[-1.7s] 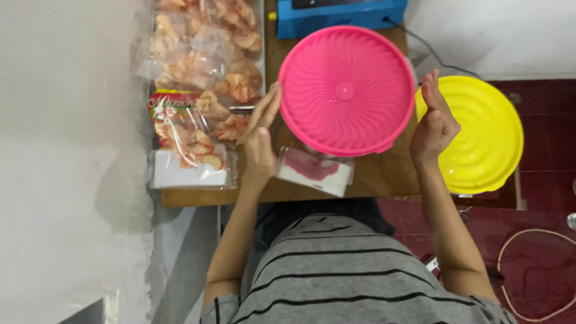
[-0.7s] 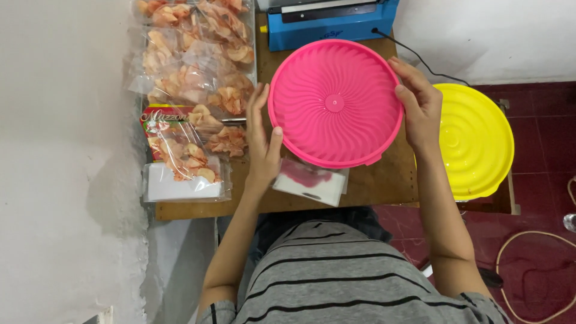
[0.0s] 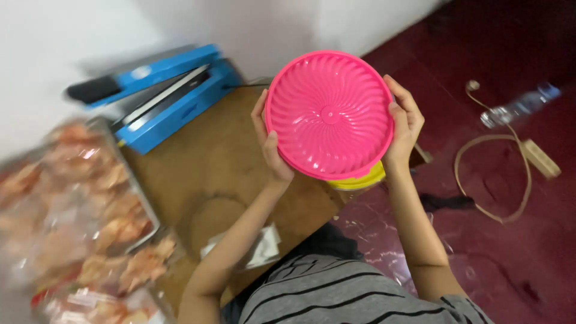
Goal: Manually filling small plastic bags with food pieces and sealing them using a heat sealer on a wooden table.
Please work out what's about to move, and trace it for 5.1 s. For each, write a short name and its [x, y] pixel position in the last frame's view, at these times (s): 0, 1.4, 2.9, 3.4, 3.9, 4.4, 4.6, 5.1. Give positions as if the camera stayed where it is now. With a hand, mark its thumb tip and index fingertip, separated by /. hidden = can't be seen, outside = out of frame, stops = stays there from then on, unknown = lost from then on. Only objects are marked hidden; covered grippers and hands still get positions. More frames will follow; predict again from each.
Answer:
pink-lidded plastic container: [329, 116] [384, 104] stops
blue heat sealer: [167, 101] [167, 101] [170, 95] [182, 115] [205, 140] [206, 145] [208, 149] [210, 151]
left hand: [275, 130]/[266, 92] [209, 149]/[218, 121] [149, 147]/[125, 147] [163, 160]/[136, 165] [186, 188]/[153, 187] [183, 195]/[153, 194] [185, 200]/[153, 199] [190, 206]/[156, 201]
right hand: [392, 107]/[386, 81] [267, 153]/[251, 131] [228, 69]/[224, 54] [234, 83]/[236, 72] [267, 116]/[264, 104] [271, 122]/[265, 110] [275, 121]/[268, 118] [277, 116]/[285, 107]

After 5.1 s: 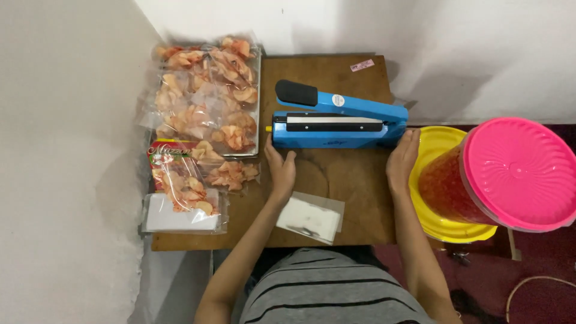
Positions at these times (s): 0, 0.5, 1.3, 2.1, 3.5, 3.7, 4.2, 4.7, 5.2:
blue heat sealer: [337, 122] [336, 130] [333, 144] stops
small clear bag of chips: [196, 198] [196, 198] [196, 198] [206, 201] [396, 217] [436, 242] [494, 303] [444, 269] [392, 220]
left hand: [292, 154]/[269, 135] [289, 166]/[267, 143] [275, 181]/[256, 158] [169, 202]/[166, 199] [404, 204]/[397, 195] [468, 232]/[474, 221] [553, 306]/[559, 301] [479, 262]/[481, 263] [401, 200]/[405, 196]
right hand: [411, 129]/[417, 125] [409, 137]/[400, 142] [371, 161]/[377, 150] [188, 194]/[190, 191] [441, 212]/[436, 215] [493, 243]/[488, 245] outside [500, 280]/[489, 280] [429, 213]/[426, 212]

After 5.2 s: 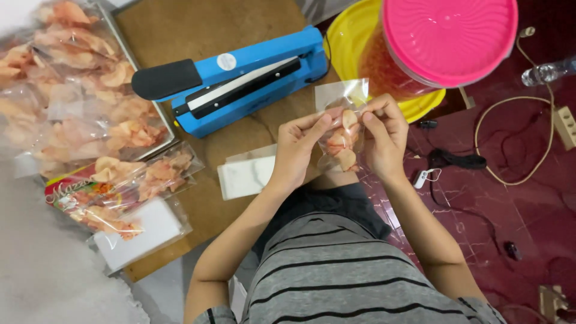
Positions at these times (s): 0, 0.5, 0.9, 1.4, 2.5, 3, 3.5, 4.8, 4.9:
small clear bag of chips: [343, 131] [307, 113] [282, 117] [243, 119] [242, 112] [241, 111] [242, 112] [233, 107] [231, 106]
left hand: [332, 115]/[338, 106] [295, 98]/[301, 90] [262, 103]/[272, 97] [218, 131]/[232, 125] [152, 36]/[154, 31] [155, 56]/[170, 63] [170, 63]/[177, 65] stops
right hand: [371, 110]/[368, 111] [335, 99]/[334, 86] [286, 139]/[282, 111] [246, 139]/[241, 110] [241, 124]/[236, 103] [241, 124]/[242, 110] [241, 122]/[241, 104] [260, 116]/[238, 109] [257, 120]/[236, 111]

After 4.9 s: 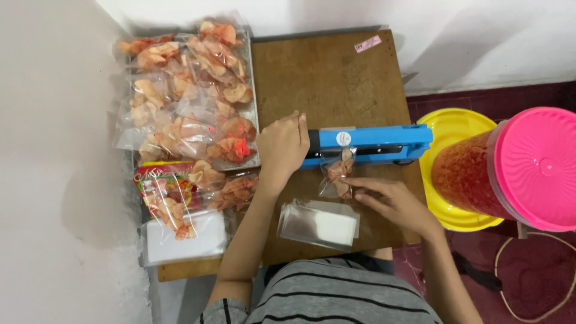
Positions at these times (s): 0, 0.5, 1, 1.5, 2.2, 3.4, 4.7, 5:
small clear bag of chips: [338, 172] [336, 173] [338, 176] [357, 179] [197, 150] [139, 128] stops
small clear bag of chips: [230, 148] [230, 148] [230, 148] [230, 148] hidden [224, 135] [355, 208] [371, 207]
left hand: [302, 117]/[299, 118] [302, 117]/[299, 119] [323, 104]/[325, 97] [301, 155]/[306, 131] [174, 179]/[142, 156] [209, 144]/[185, 117] [357, 238]/[354, 222] [375, 218]/[368, 214]
right hand: [359, 194]/[342, 179] [338, 194]/[329, 173] [342, 198]/[332, 181] [364, 214]/[352, 204] [198, 197]/[180, 166] [220, 134]/[179, 114] [377, 211]/[383, 212] [415, 197]/[414, 192]

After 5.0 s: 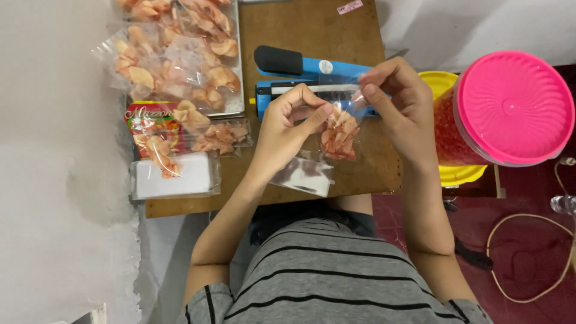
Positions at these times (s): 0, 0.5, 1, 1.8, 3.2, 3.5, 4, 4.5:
small clear bag of chips: [340, 128] [315, 131] [307, 126] [318, 114] stops
left hand: [330, 107]/[326, 109] [303, 115]/[299, 118] [287, 120]/[284, 123] [287, 15]/[276, 12] [280, 42]/[284, 47] [278, 41]/[285, 45] stops
right hand: [363, 82]/[363, 79] [316, 151]/[311, 116] [304, 135]/[303, 109] [318, 117]/[317, 98] [310, 114]/[313, 95] stops

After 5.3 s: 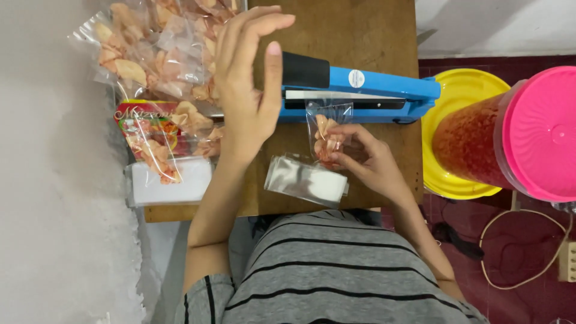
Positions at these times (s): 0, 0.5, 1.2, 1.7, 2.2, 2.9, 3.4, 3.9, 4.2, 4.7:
small clear bag of chips: [328, 137] [313, 120] [220, 73] [222, 81] stops
small clear bag of chips: [191, 118] [191, 118] [191, 118] [191, 118] [167, 98] [259, 133] [333, 146] [349, 144] [347, 144] [351, 155]
left hand: [273, 43]/[291, 23] [306, 153]/[294, 125] [211, 86]/[195, 82] [156, 104]/[96, 87] [123, 116]/[69, 96] [215, 152]/[204, 112] [331, 137]/[341, 126] [354, 128]/[359, 116] [351, 130]/[358, 117] [352, 144]/[375, 156]
right hand: [331, 156]/[331, 136] [314, 156]/[309, 131] [218, 118]/[202, 77] [196, 107]/[177, 67] [176, 114]/[157, 69] [255, 133]/[256, 127] [364, 130]/[372, 133] [385, 129]/[418, 117] [380, 127]/[381, 113] [380, 132]/[387, 112]

